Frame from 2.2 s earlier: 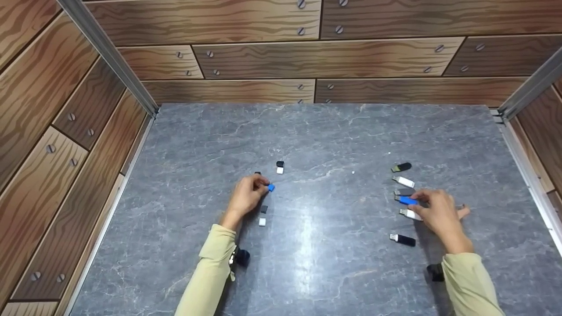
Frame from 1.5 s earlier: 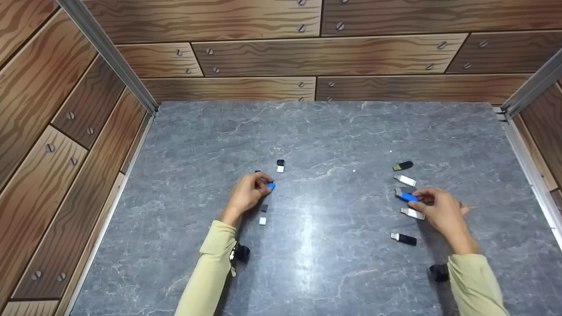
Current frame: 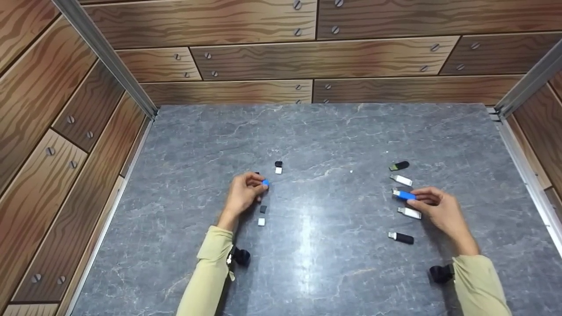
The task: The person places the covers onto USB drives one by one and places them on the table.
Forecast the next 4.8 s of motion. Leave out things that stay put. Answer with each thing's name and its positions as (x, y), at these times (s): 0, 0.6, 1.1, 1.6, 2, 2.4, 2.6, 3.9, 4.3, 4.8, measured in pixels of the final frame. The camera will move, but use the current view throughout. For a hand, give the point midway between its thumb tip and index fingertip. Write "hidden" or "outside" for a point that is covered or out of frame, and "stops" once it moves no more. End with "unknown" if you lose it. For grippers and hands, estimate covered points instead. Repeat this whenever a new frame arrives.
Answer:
blue USB cap: (265, 183) (270, 183) (277, 188) (286, 194) (294, 201) (299, 205) (301, 206) (313, 223) stops
blue USB drive: (405, 195) (401, 192) (389, 197) (381, 200) (368, 207) (359, 209) (354, 211) (338, 223) (335, 225) (332, 226)
left hand: (275, 188) (278, 187) (286, 192) (295, 198) (302, 205) (306, 209) (309, 211) (320, 227) (321, 228) (324, 230)
right hand: (415, 199) (411, 197) (398, 201) (391, 205) (380, 211) (371, 214) (367, 216) (351, 228) (348, 228) (345, 230)

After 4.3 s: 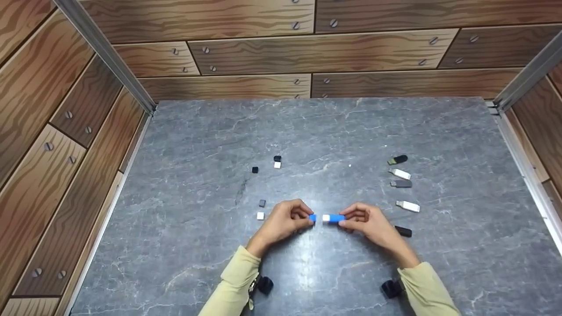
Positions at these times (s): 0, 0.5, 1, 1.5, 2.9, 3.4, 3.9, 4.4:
right hand: (346, 222) (344, 223) (343, 225) (342, 225) (337, 228) stops

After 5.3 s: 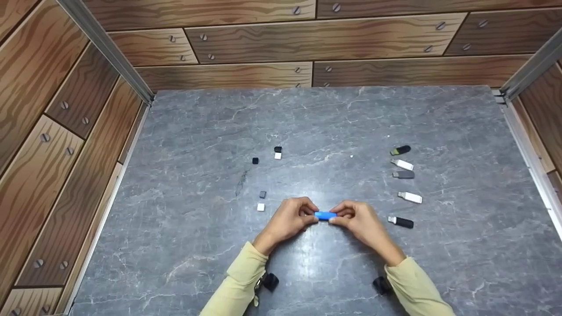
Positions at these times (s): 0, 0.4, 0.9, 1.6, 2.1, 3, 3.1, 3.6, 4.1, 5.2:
left hand: (326, 219) (326, 218) (325, 220) (325, 220) (324, 215) (292, 184) (289, 182) (277, 173) (267, 169) (262, 165)
right hand: (337, 219) (337, 218) (337, 220) (336, 220) (336, 220) (346, 216) (347, 216) (352, 217) (360, 216) (378, 217)

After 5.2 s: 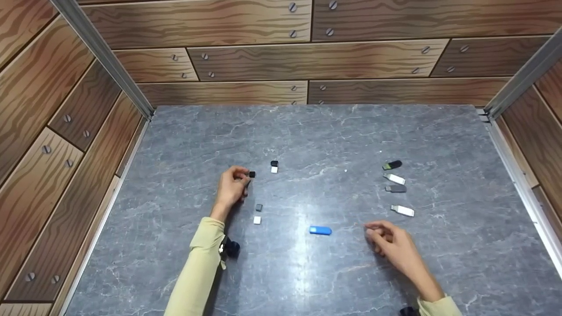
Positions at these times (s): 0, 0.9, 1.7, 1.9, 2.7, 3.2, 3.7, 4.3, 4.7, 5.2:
black USB cap: (252, 174) (252, 174) (252, 174) (252, 174) (252, 174) (254, 176) (255, 178) (255, 179) (258, 181) (270, 187)
black USB drive: hidden (395, 234) (395, 234) (395, 234) (394, 232) (393, 232) (392, 232) (386, 233) (383, 231) (377, 230)
left hand: (258, 179) (259, 179) (261, 179) (261, 179) (261, 180) (262, 181) (264, 183) (264, 183) (268, 187) (278, 193)
right hand: (372, 230) (393, 233) (402, 238) (404, 239) (403, 239) (402, 239) (401, 238) (396, 239) (392, 237) (387, 236)

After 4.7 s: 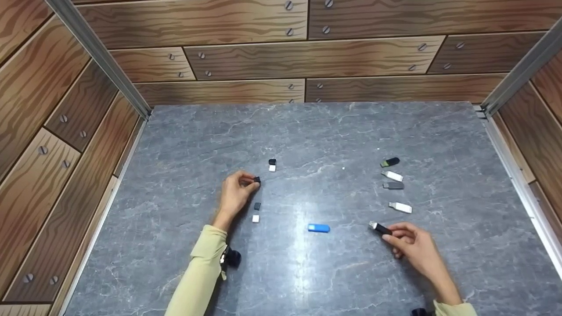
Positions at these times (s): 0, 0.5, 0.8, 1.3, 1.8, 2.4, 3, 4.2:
black USB cap: (256, 180) (268, 186) (277, 190) (284, 196) (292, 203) (299, 207) (304, 211) (310, 215)
black USB drive: (381, 228) (375, 227) (374, 226) (366, 224) (357, 222) (347, 220) (339, 220) (328, 214)
left hand: (266, 185) (277, 191) (285, 195) (293, 201) (300, 207) (306, 211) (311, 215) (317, 219)
right hand: (390, 234) (385, 233) (383, 232) (376, 230) (368, 228) (359, 224) (351, 223) (341, 218)

